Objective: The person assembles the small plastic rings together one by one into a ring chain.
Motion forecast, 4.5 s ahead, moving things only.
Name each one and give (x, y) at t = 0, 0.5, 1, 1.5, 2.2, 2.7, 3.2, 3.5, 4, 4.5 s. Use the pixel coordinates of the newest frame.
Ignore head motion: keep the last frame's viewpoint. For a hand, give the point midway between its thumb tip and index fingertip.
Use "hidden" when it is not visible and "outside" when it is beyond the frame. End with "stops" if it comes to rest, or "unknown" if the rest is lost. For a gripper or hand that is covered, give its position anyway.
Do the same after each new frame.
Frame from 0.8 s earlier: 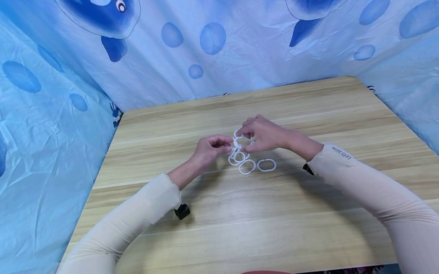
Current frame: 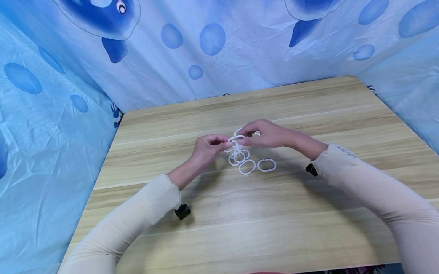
white plastic C-ring: (256, 136) (256, 136) (256, 136) (256, 136) (257, 139) (258, 140) (259, 128) (257, 126) (249, 129) (242, 134)
right hand: (235, 141) (260, 138) (259, 138) (253, 138) (252, 139) (253, 140) (253, 130) (252, 128) (244, 130) (237, 137)

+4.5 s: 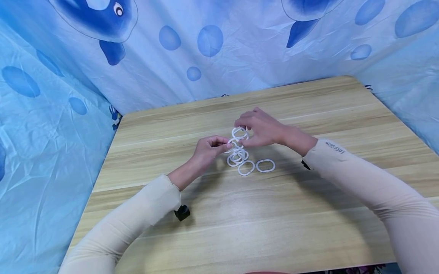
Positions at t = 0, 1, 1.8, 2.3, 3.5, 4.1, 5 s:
white plastic C-ring: (240, 135) (242, 141) (240, 145) (234, 141) (229, 137) stops
right hand: (236, 138) (238, 144) (236, 149) (232, 138) (242, 129) (237, 135) (235, 134)

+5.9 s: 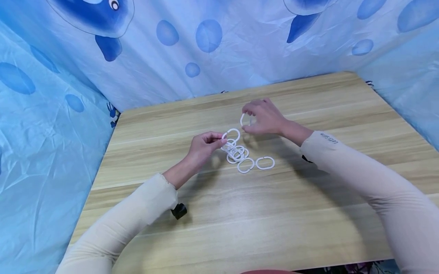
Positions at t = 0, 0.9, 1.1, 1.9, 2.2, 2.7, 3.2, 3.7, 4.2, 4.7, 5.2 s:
white plastic C-ring: (246, 120) (235, 122) (229, 127) (230, 131) stops
right hand: (239, 120) (229, 123) (225, 127) (226, 131) (227, 132) (224, 134) (242, 122) (254, 131) (262, 146) (262, 167) (263, 164)

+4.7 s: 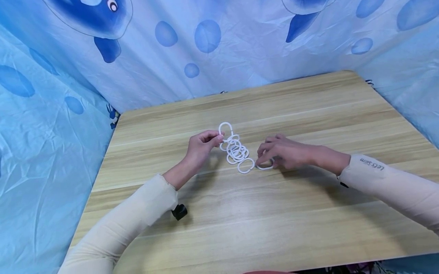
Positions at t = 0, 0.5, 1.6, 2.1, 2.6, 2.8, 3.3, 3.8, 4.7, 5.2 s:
white plastic C-ring: (265, 163) (265, 160) (268, 157) (260, 141) (260, 129) (256, 127) (244, 125) (252, 219) stops
right hand: (262, 167) (262, 164) (264, 158) (255, 142) (253, 127) (250, 124) (239, 120) (241, 125) (242, 192) (242, 204)

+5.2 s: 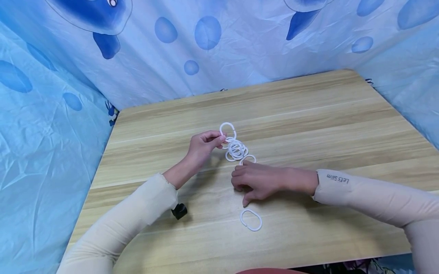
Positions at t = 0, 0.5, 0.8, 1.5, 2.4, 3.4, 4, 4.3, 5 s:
white plastic C-ring: (251, 220) (251, 219) (249, 210) (267, 160) (268, 157) (248, 133) (238, 135) (236, 135) (231, 138)
right hand: (240, 201) (240, 205) (241, 201) (261, 156) (264, 162) (244, 134) (235, 136) (235, 135) (229, 138)

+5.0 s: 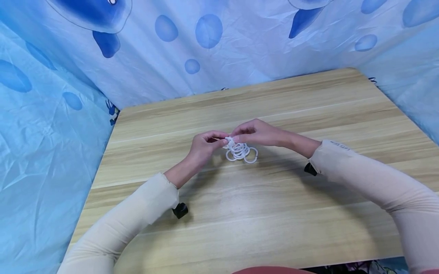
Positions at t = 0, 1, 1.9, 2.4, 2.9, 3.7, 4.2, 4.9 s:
white plastic C-ring: (250, 155) (250, 155) (251, 155) (257, 136) (248, 125) (228, 136) (232, 136) (227, 134)
right hand: (230, 138) (250, 153) (248, 156) (253, 137) (243, 125) (223, 137) (228, 137) (227, 132)

